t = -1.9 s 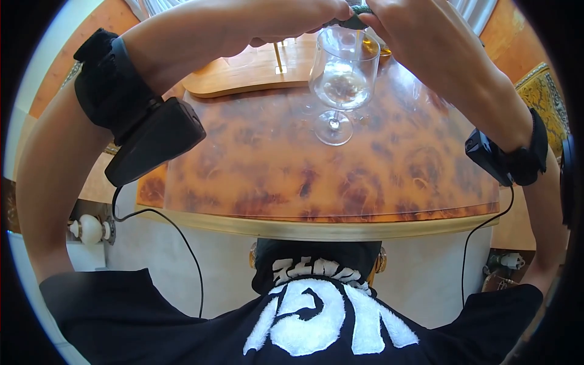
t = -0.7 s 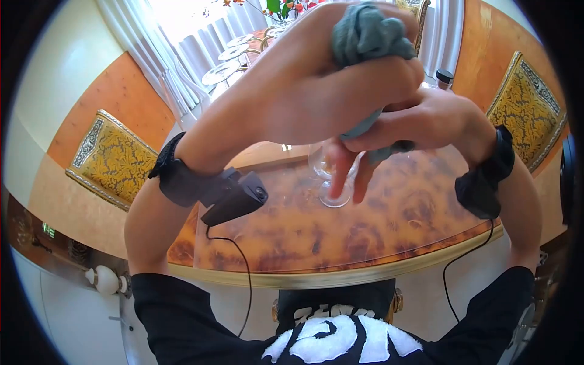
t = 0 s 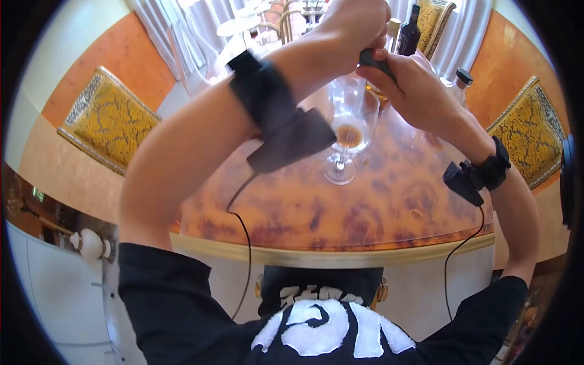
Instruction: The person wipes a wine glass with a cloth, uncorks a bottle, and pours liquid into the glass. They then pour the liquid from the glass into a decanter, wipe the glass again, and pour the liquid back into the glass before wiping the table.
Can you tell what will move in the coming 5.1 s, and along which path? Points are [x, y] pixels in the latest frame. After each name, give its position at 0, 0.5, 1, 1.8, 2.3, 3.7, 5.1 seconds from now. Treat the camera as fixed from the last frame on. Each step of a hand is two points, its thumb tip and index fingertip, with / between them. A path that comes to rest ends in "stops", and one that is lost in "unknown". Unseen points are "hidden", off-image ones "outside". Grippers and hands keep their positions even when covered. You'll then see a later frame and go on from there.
teal cloth: [372, 59] [361, 76] [398, 39] [390, 66] [460, 42] [382, 69] [364, 51]
left hand: outside/[376, 20] [365, 31]/[367, 47] outside [378, 48]/[343, 37] [470, 17]/[467, 61] [377, 86]/[333, 79] [352, 50]/[341, 58]
right hand: [359, 67]/[362, 68] [357, 84]/[387, 98] [401, 30]/[401, 53] [402, 87]/[408, 101] [459, 31]/[435, 7] [383, 35]/[397, 49] [373, 44]/[385, 38]

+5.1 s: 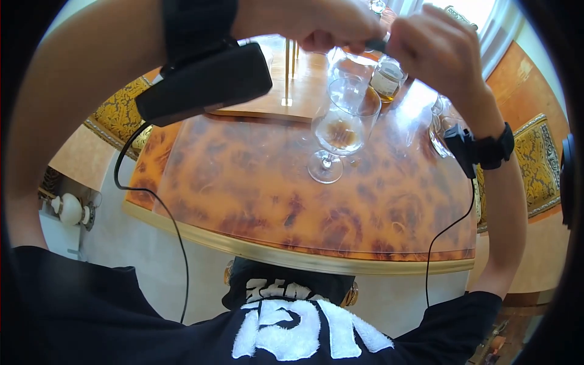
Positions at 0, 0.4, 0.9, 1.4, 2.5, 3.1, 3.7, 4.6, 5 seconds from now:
teal cloth: [376, 44] outside outside [434, 43] [376, 55] [377, 48] [373, 45] [393, 8] [378, 147]
left hand: [363, 40]/[348, 46] [404, 6]/[391, 27] outside/[442, 10] [412, 14]/[413, 0] [358, 68]/[339, 72] [370, 79]/[351, 63] [371, 80]/[340, 68] [383, 13]/outside [237, 41]/[230, 29]
right hand: [387, 39]/[402, 35] outside [437, 21]/outside [397, 72]/[402, 73] [371, 61]/[378, 61] [365, 43]/[376, 40] [364, 35]/[369, 34] [400, 22]/[409, 13] [384, 163]/[392, 133]

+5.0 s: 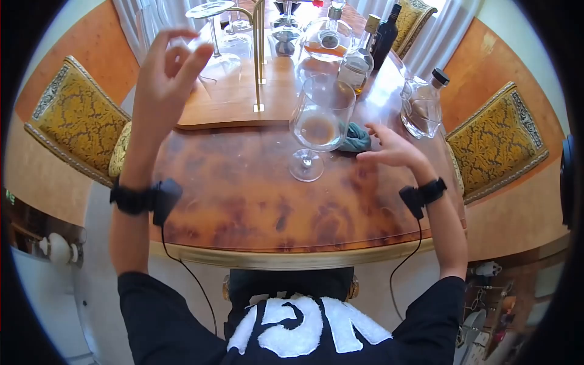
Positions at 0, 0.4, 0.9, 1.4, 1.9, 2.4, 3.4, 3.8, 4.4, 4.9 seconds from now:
teal cloth: [354, 139] [335, 151] [258, 203] [285, 156] [292, 194] [237, 159] [346, 135] [323, 204] [236, 162] [306, 168]
wine glass with amber liquid: [320, 126] [320, 126] [320, 126] [320, 126] [323, 119] [380, 92] [381, 101] [359, 105] [336, 111] [336, 111]
left hand: [211, 50]/[201, 39] [198, 167]/[190, 150] [255, 219]/[244, 179] [275, 166]/[278, 145] [277, 207]/[293, 187] [224, 174]/[231, 153] [332, 140]/[343, 125] [305, 212]/[327, 194] [225, 173]/[231, 153] [288, 189]/[292, 168]
right hand: [362, 152]/[366, 123] [346, 159]/[342, 148] [281, 228]/[270, 214] [334, 161]/[340, 150] [310, 148]/[307, 143] [360, 117]/[360, 119] [364, 125]/[362, 127] [342, 133]/[340, 133] [352, 164]/[352, 152] [276, 172]/[283, 136]

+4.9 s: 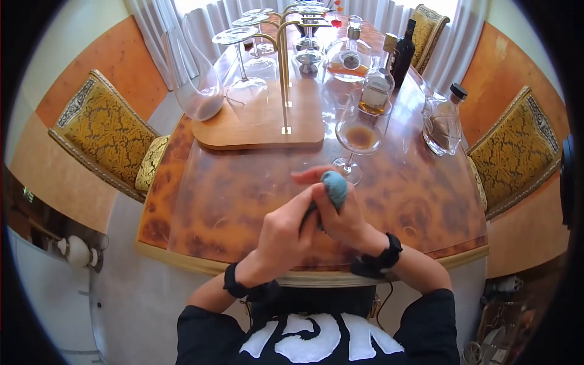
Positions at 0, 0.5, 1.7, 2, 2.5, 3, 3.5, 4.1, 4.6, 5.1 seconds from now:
teal cloth: [332, 190] [300, 199] [320, 227] [306, 207] [320, 186] [329, 206] [360, 178] [330, 198] [331, 219] [335, 200]
left hand: [315, 210]/[319, 190] [280, 195]/[284, 178] [329, 231]/[336, 187] [304, 192]/[315, 180] [290, 189]/[300, 176] [292, 188]/[296, 187] [315, 184]/[308, 157] [285, 190]/[288, 189] [286, 220]/[284, 220] [295, 213]/[301, 202]
right hand: [304, 194]/[310, 159] [305, 213]/[302, 196] [353, 213]/[351, 202] [354, 207]/[355, 192] [370, 193]/[370, 188] [381, 196]/[384, 188] [395, 166]/[407, 160] [403, 197]/[404, 191] [380, 218]/[387, 216] [385, 199]/[380, 200]

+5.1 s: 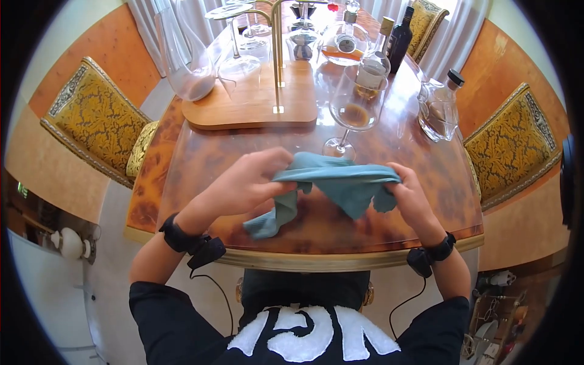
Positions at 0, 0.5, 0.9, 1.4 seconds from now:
teal cloth: [328, 182] [342, 176] stops
left hand: [286, 191]/[293, 180] [208, 182]/[200, 170] [198, 196]/[195, 191] [194, 199]/[193, 192]
right hand: [381, 179]/[376, 180] [422, 222]/[432, 206] [356, 317]/[358, 314] [352, 323]/[353, 325]

